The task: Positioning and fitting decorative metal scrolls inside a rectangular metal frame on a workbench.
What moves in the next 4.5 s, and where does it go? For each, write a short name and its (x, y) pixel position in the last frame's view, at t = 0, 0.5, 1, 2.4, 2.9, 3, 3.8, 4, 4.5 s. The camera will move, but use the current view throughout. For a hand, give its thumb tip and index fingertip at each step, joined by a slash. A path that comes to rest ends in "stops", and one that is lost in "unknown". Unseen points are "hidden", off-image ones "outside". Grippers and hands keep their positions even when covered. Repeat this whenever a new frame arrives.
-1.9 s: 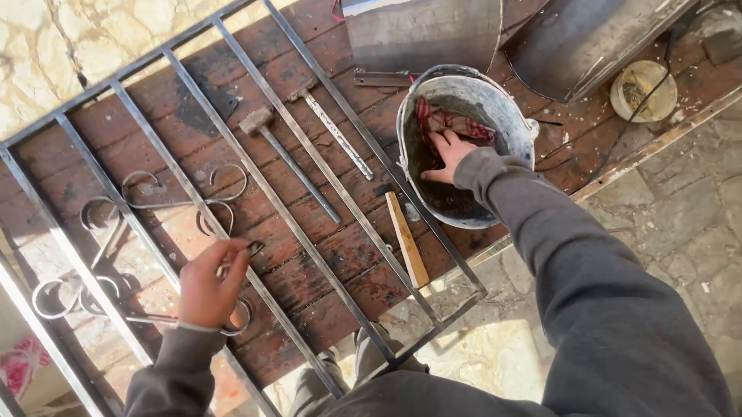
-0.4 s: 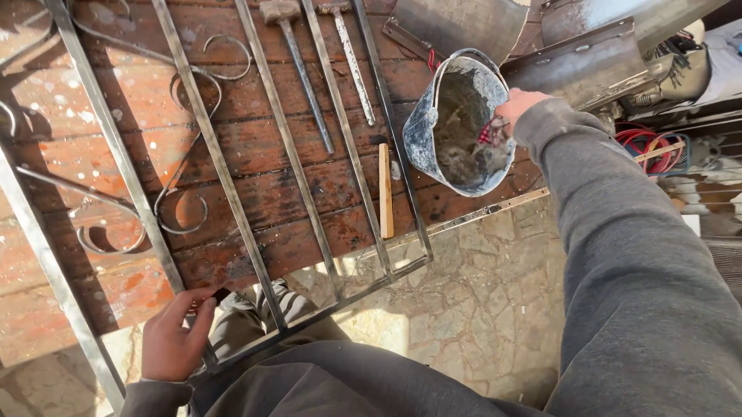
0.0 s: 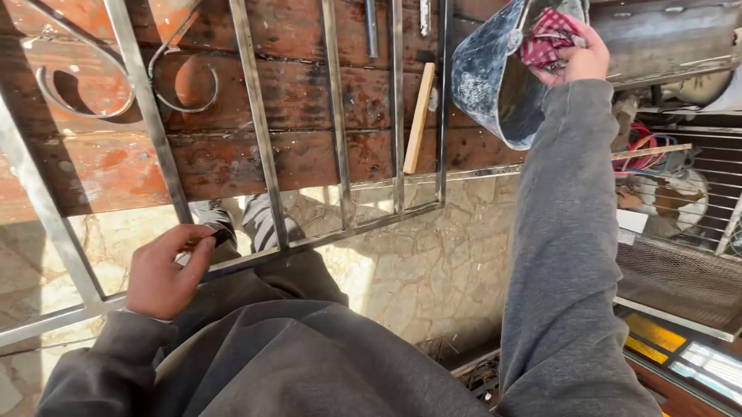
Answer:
red and white checkered rag: (547, 41) (562, 74) (570, 65) (546, 44) outside outside outside (101, 29) (256, 58)
small dark piece of sandpaper: (220, 236) (228, 237) (292, 235) (258, 215) outside outside outside outside outside
left hand: (208, 242)/(207, 232) (217, 243)/(214, 233) (282, 241)/(279, 232) (244, 222)/(238, 212) outside outside outside outside outside
right hand: (563, 55)/(562, 21) (581, 59)/(587, 51) (581, 30)/(571, 49) (529, 57)/(542, 18) outside outside outside (130, 43)/(102, 24) (270, 94)/(260, 65)

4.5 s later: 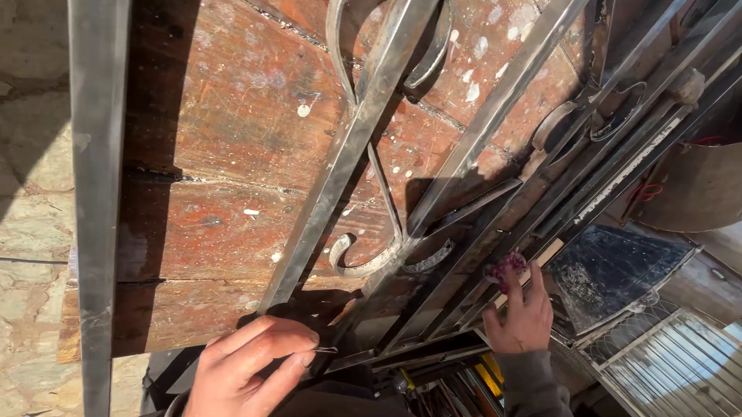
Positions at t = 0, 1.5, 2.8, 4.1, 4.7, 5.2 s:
red and white checkered rag: (506, 270) (507, 240) stops
small dark piece of sandpaper: (325, 350) hidden (488, 215) (442, 224) (434, 236) (432, 236)
left hand: (309, 354)/(304, 344) (256, 383)/(242, 384) (288, 339)/(280, 331) (298, 323)/(290, 321) stops
right hand: (497, 303)/(504, 277) (494, 227)/(502, 225) (475, 210)/(487, 207) (447, 230)/(443, 218) (450, 232)/(444, 222) (445, 228)/(443, 223)

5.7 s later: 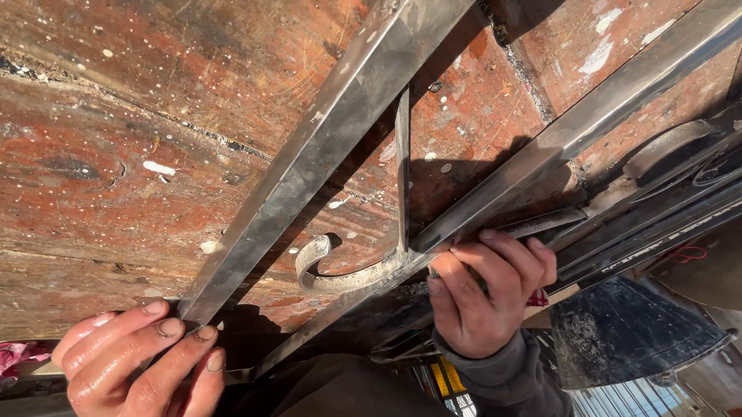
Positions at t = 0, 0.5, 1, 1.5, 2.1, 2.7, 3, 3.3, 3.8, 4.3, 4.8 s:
right hand: (445, 264)/(450, 253) (441, 266)/(446, 254) (435, 268)/(443, 258) (438, 262)/(444, 258) (448, 261)/(451, 254) (449, 259)/(451, 252) (455, 251)/(453, 247) (457, 254)/(449, 249) (470, 246)/(459, 244) (475, 252)/(466, 247) (464, 255)/(455, 248)

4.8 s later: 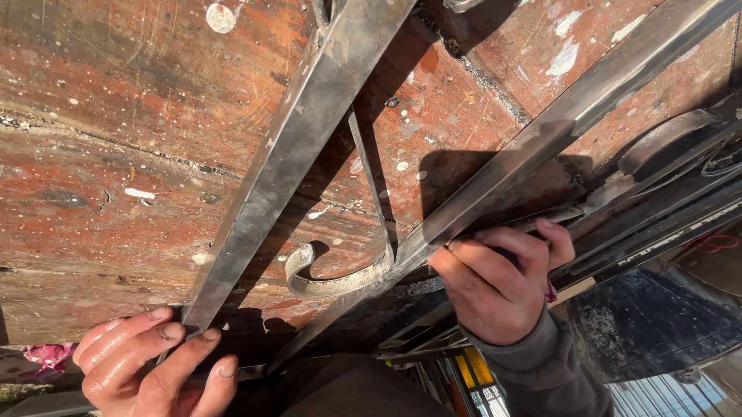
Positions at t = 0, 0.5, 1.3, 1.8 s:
small dark piece of sandpaper: hidden (494, 236) (430, 265) (508, 235)
right hand: (456, 257)/(445, 251) (490, 242)/(479, 237) (460, 260)/(456, 250) (505, 239)/(497, 231)

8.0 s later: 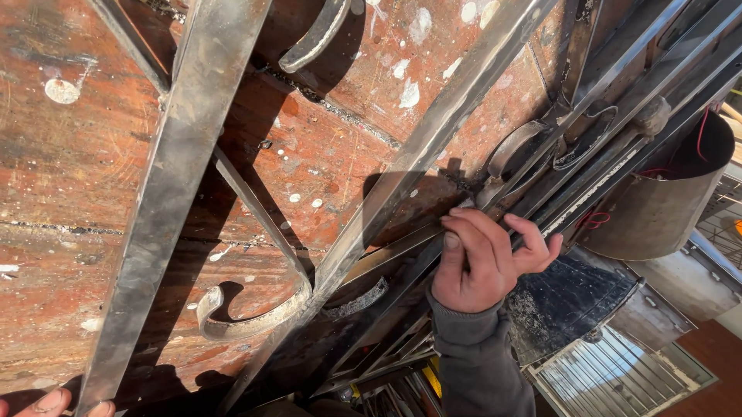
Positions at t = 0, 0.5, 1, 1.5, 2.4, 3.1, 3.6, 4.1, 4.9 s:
red and white checkered rag: hidden hidden (461, 293) (461, 293) (473, 327) (512, 317) (471, 217) (337, 249) (413, 286)
small dark piece of sandpaper: (446, 228) (375, 256) (412, 338) (448, 352) hidden (462, 349) outside outside outside
right hand: (457, 225)/(442, 221) (377, 267)/(377, 258) (423, 348)/(409, 332) (463, 356)/(462, 341) (469, 353)/(495, 335) (524, 341)/(529, 321) (463, 278)/(460, 263) (321, 314)/(297, 296) (415, 317)/(421, 300)

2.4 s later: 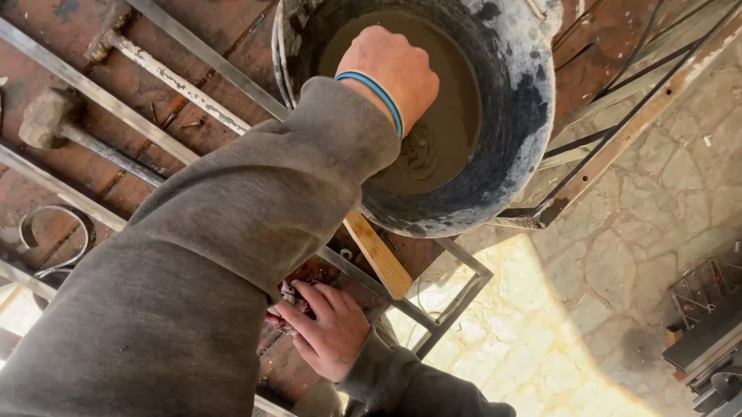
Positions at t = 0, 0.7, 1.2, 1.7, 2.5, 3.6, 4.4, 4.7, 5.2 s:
red and white checkered rag: (292, 303) (272, 270) (42, 374) outside (213, 342) (162, 336) stops
small dark piece of sandpaper: hidden (199, 379) outside outside outside outside outside outside outside
left hand: (386, 107)/(392, 97) (184, 367)/(186, 346) outside outside outside outside outside outside outside
right hand: (296, 336)/(279, 304) (272, 290)/(275, 257) (50, 405)/(39, 405) outside (218, 365)/(211, 351) (131, 414)/(115, 412) (109, 413)/(105, 401) outside outside

